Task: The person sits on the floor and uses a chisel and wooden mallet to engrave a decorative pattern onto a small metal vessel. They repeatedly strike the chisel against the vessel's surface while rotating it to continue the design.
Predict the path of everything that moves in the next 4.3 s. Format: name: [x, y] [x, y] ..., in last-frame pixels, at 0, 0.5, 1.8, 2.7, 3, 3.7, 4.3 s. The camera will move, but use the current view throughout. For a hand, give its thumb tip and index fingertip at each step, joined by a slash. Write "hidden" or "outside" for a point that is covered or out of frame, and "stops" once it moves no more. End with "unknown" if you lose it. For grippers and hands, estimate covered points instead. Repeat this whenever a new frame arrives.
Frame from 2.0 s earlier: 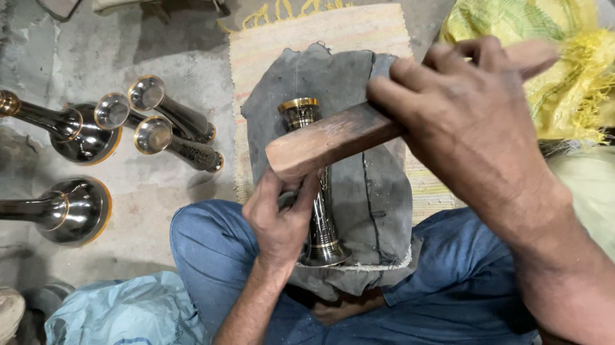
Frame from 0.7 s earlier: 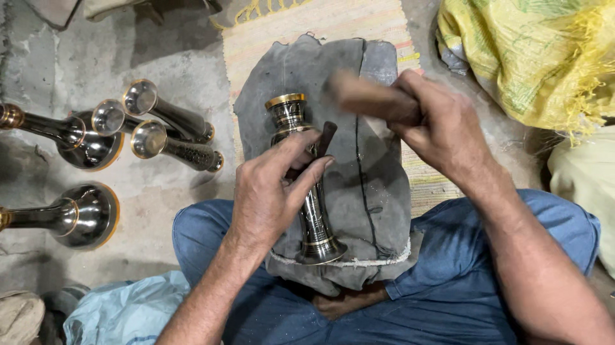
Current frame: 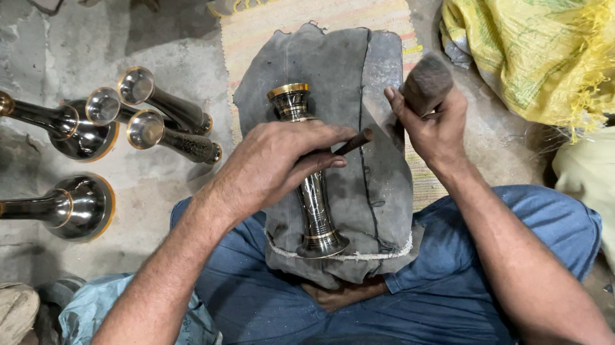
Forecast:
wooden stick mallet: [429, 88] [397, 108] [315, 86] [364, 96] [400, 101] [403, 121] [411, 134]
small metal chisel: [341, 150] [323, 149] [252, 199] [284, 150] [294, 150] [309, 146] [309, 162]
left hand: [339, 166]/[353, 132] [328, 163]/[331, 127] [278, 171]/[260, 164] [305, 165]/[289, 136] [306, 164]/[294, 133] [319, 159]/[310, 129] [313, 176]/[318, 144]
right hand: [389, 97]/[404, 91] [390, 105]/[403, 88] [289, 87]/[291, 70] [367, 107]/[371, 65] [395, 125]/[411, 99] [406, 139]/[418, 115] [415, 138]/[425, 121]

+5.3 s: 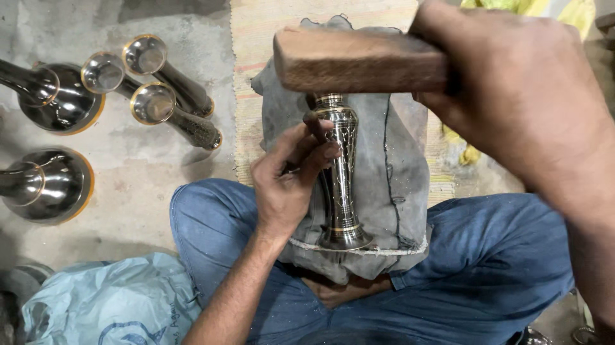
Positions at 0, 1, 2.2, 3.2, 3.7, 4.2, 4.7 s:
wooden stick mallet: [418, 64] [410, 84] [453, 84] [451, 175] [471, 161] [451, 156] [489, 114]
small metal chisel: [318, 134] [306, 149] [366, 122] [392, 160] [388, 139] [393, 147] [372, 134]
left hand: [326, 149]/[319, 122] [329, 144]/[312, 138] [369, 143]/[361, 114] [384, 173]/[405, 151] [385, 157]/[399, 127] [383, 162]/[402, 137] [368, 155]/[374, 122]
right hand: [415, 89]/[429, 46] [403, 96]/[411, 62] [457, 98]/[478, 63] [446, 158]/[458, 159] [446, 154]/[464, 153] [450, 161]/[466, 153] [451, 140]/[476, 121]

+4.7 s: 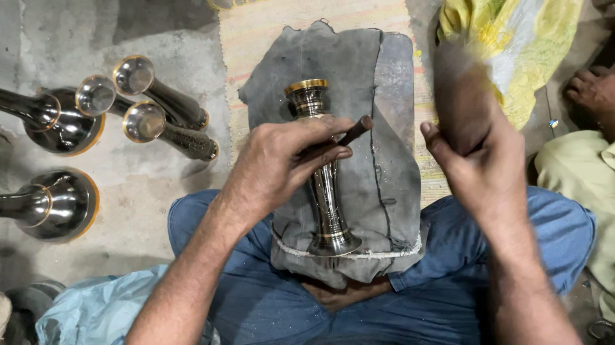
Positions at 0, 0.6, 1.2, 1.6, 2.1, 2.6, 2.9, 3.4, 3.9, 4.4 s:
wooden stick mallet: [464, 110] [308, 101] [364, 86] [407, 107] [399, 98] [445, 96] [442, 107] [431, 140] [458, 140] [432, 103]
small metal chisel: [346, 139] [246, 160] [287, 158] [289, 193] [292, 182] [295, 195] [297, 197] [333, 154] [351, 155] [331, 146]
left hand: [343, 160]/[348, 127] [257, 163]/[250, 147] [305, 166]/[287, 147] [314, 175]/[289, 167] [323, 166]/[303, 162] [322, 171]/[302, 160] [325, 176]/[303, 164] [343, 169]/[341, 138] [345, 176]/[359, 143] [333, 166]/[329, 133]
right hand: [429, 139]/[452, 119] [293, 145]/[313, 70] [353, 120]/[371, 93] [383, 112]/[366, 79] [377, 121]/[386, 67] [429, 95]/[416, 71] [413, 111]/[412, 83] [426, 148]/[434, 114] [443, 152]/[458, 122] [434, 130]/[452, 87]

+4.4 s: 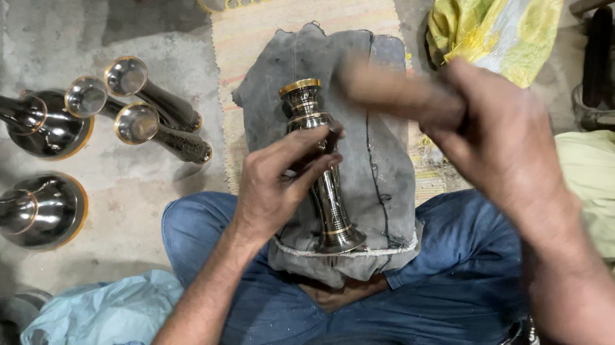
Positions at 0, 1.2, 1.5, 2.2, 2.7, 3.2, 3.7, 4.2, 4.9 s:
wooden stick mallet: [428, 101] [409, 114] [433, 111] [459, 164] [445, 194] [487, 156] [413, 109] [389, 78] [377, 102]
small metal chisel: [330, 144] [273, 189] [263, 198] [353, 160] [359, 180] [329, 156] [318, 152] [283, 168] [315, 159]
left hand: [332, 163]/[328, 131] [317, 200]/[307, 192] [284, 179]/[264, 172] [350, 178]/[372, 147] [348, 194]/[372, 174] [323, 174]/[335, 144] [319, 175]/[323, 144] [303, 168]/[297, 149] [320, 178]/[317, 152]
right hand: [430, 127]/[447, 85] [355, 145]/[342, 114] [409, 114]/[406, 98] [431, 166]/[460, 153] [441, 173]/[455, 173] [438, 148]/[460, 147] [409, 134]/[426, 102] [367, 89]/[359, 56] [374, 111]/[376, 78]

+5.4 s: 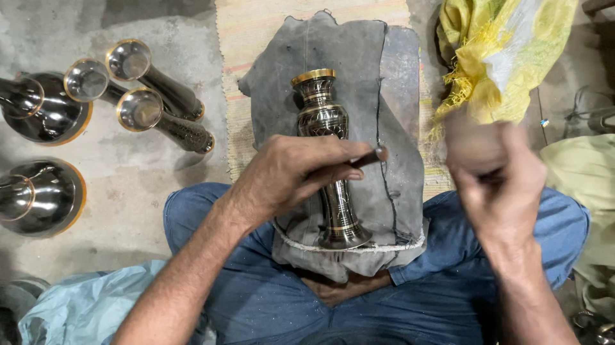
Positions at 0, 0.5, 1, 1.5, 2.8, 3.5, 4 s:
wooden stick mallet: [478, 150] [456, 176] [450, 147] [438, 121] [379, 71] [456, 154] [405, 230]
small metal chisel: [360, 162] [356, 178] [330, 166] [311, 161] [307, 158] [338, 180] [284, 188]
left hand: [352, 181]/[367, 154] [350, 192]/[370, 168] [326, 178]/[338, 152] [316, 174]/[323, 151] [322, 175]/[314, 156] [344, 188]/[358, 167] [308, 182]/[321, 161]
right hand: [457, 161]/[481, 137] [459, 166]/[466, 149] [449, 150]/[457, 129] [437, 124]/[449, 101] [384, 91]/[386, 56] [469, 156]/[469, 138] [416, 225]/[412, 201]

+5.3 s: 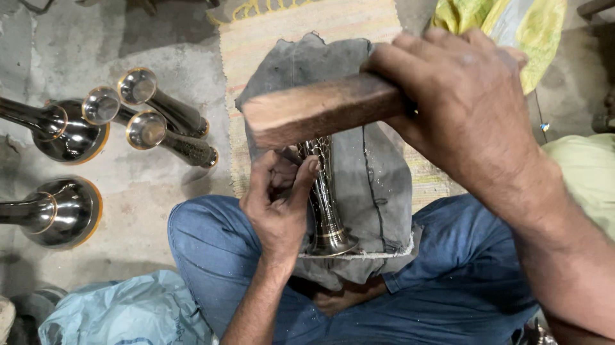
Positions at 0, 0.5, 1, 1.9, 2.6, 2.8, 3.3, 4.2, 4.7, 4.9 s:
wooden stick mallet: [384, 96] [385, 98] [390, 109] [425, 164] [461, 184] [450, 182] [456, 173] [466, 180] [425, 151] [414, 130]
small metal chisel: [286, 163] [291, 163] [331, 145] [358, 164] [357, 185] [357, 187] [335, 148] [350, 176] [329, 165] [321, 155]
left hand: [310, 161]/[287, 156] [317, 164]/[293, 144] [337, 165]/[332, 141] [358, 184]/[372, 154] [346, 196]/[373, 179] [345, 197]/[372, 182] [330, 168]/[343, 136] [338, 188]/[358, 167] [325, 181]/[336, 153] [319, 177]/[322, 145]
right hand: [371, 105]/[382, 68] [376, 102]/[380, 76] [399, 123]/[409, 92] [415, 165]/[434, 161] [418, 158]/[433, 158] [416, 154]/[435, 155] [422, 151]/[436, 154] [425, 154]/[444, 160] [421, 158]/[435, 147] [415, 152]/[428, 130]

